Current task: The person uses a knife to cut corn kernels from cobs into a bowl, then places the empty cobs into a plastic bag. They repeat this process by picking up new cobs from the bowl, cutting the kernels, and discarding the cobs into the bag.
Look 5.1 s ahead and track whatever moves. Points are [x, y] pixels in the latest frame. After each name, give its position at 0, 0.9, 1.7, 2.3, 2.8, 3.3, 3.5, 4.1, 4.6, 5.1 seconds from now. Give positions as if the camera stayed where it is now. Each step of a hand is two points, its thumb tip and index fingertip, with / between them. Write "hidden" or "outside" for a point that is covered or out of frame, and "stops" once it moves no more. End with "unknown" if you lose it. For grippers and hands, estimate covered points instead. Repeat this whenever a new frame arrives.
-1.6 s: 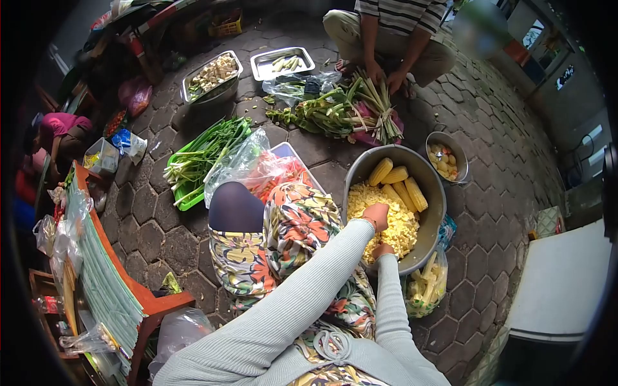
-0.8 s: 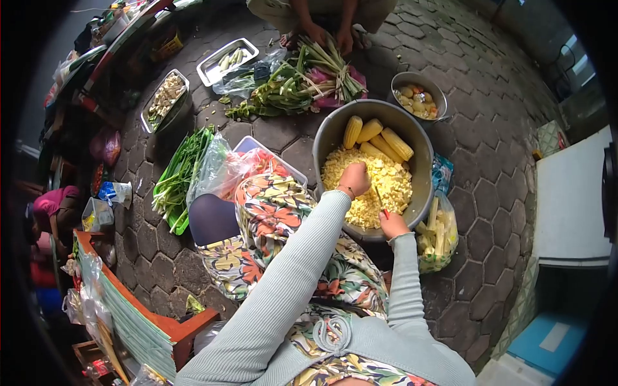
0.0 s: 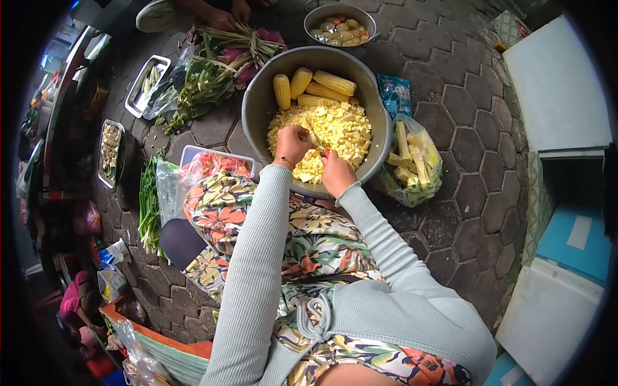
red-handled knife: [320, 145] [322, 156] [324, 158] [321, 152] [324, 153] [319, 156] [320, 153] [335, 161] [329, 157] [320, 159]
left hand: [315, 147]/[305, 135] [311, 148]/[305, 141] [302, 146]/[293, 138] [305, 146]/[298, 140] [302, 149]/[300, 146] [301, 145]/[301, 143] [303, 146]/[303, 143] [303, 152]/[296, 145] [302, 153]/[302, 150] [299, 153]/[301, 149]
right hand: [324, 159]/[331, 161] [329, 166]/[332, 170] [328, 166]/[332, 166] [327, 155]/[331, 158] [333, 159]/[335, 159] [326, 164]/[330, 164] [327, 161]/[331, 163] [342, 169]/[346, 169] [335, 157]/[338, 158] [327, 166]/[331, 166]

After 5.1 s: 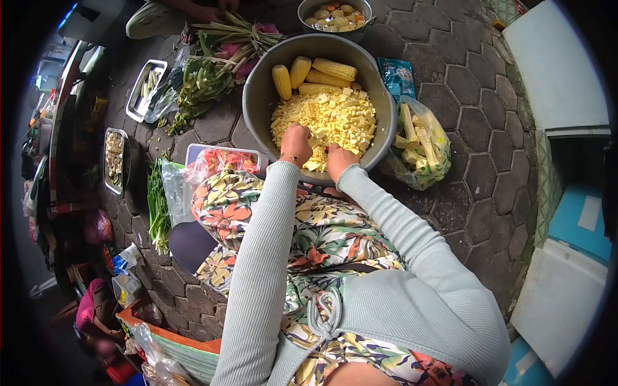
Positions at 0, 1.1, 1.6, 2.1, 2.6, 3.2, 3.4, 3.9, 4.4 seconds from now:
red-handled knife: [325, 147] [333, 143] [342, 140] [327, 139] [334, 146] [327, 141] [329, 135] [336, 124] [434, 141]
pale, mostly stripped corn cob: [312, 142] [308, 137] [308, 134] [306, 136] [310, 134] [306, 134] [307, 134] [310, 119] [373, 107]
left hand: [304, 142]/[306, 138] [297, 133]/[297, 129] [297, 134]/[290, 127] [299, 131]/[292, 133] [307, 134]/[297, 136] [298, 125]/[293, 136] [296, 125]/[292, 138] [298, 111]/[298, 122] [370, 94]/[358, 106]
right hand: [333, 153]/[338, 153] [339, 148]/[341, 147] [349, 148]/[353, 146] [335, 147]/[339, 147] [339, 149]/[343, 149] [333, 145]/[338, 146] [334, 141]/[338, 145] [340, 122]/[333, 133] [423, 149]/[427, 148]

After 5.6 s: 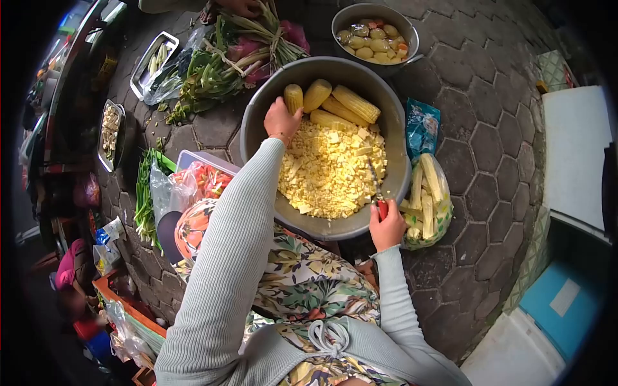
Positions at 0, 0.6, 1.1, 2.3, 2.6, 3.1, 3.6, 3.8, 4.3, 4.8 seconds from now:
red-handled knife: [378, 191] [371, 191] [370, 193] [329, 198] [326, 188] [327, 184] [329, 173] [330, 176] [338, 197] [326, 193]
yellow corn cob: [294, 100] [293, 95] [318, 170] [313, 180] stops
left hand: [300, 108]/[284, 104] [304, 100]/[282, 93] [328, 179]/[313, 161] [318, 191]/[312, 171] [314, 189]/[308, 170] [315, 188]/[308, 170] [320, 188]/[312, 170] [318, 185]/[307, 170] [316, 179]/[312, 167] [319, 184]/[311, 168]
right hand: [374, 207]/[385, 202] [376, 205]/[386, 200] [367, 202]/[375, 199] [331, 212]/[337, 208] [331, 205]/[335, 198] [329, 200]/[332, 196] [332, 187]/[335, 181] [334, 189]/[337, 185] [340, 205]/[347, 202] [327, 205]/[336, 203]

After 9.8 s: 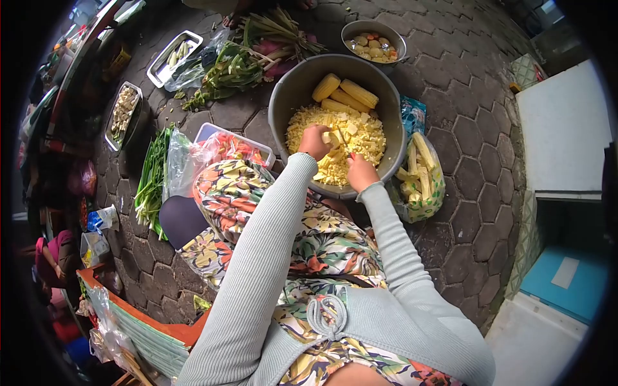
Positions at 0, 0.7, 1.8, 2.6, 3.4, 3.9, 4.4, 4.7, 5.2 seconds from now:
red-handled knife: [348, 149] [337, 151] [348, 165] [346, 152] [344, 152] [341, 146] [350, 150] [340, 147] [341, 151]
right hand: [348, 160]/[354, 160] [340, 161]/[345, 159] [351, 174]/[353, 175] [347, 159]/[352, 159] [346, 161]/[353, 163] [343, 154]/[349, 153] [351, 158]/[356, 160] [340, 154]/[348, 156] [340, 156]/[345, 157]

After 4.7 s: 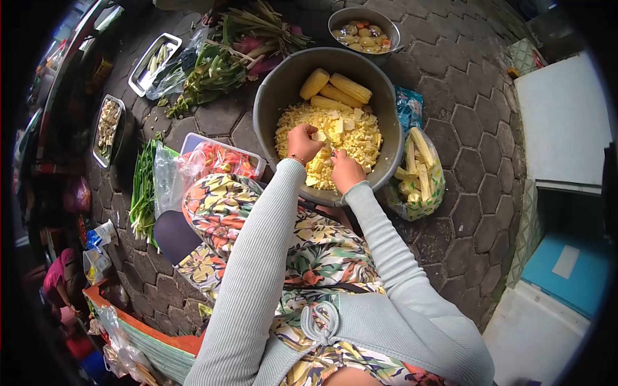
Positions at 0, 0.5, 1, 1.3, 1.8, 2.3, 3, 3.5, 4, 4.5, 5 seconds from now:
red-handled knife: [332, 151] [334, 154] [331, 154] [332, 157] [342, 160] [351, 98] [348, 154] [334, 155] [332, 150] [332, 154] [331, 155]
yellow corn cob: [318, 138] [319, 139] [317, 142] [317, 143] [322, 145] [324, 154] [319, 140] [319, 141] [321, 144] [324, 147] [316, 143]
right hand: [333, 159]/[341, 160] [333, 160]/[339, 159] [335, 157]/[337, 157] [334, 167]/[336, 167] [347, 173]/[350, 171] [366, 113]/[377, 121] [350, 164]/[355, 167] [336, 164]/[343, 163] [335, 161]/[341, 159] [335, 162]/[338, 158] [333, 163]/[335, 161]

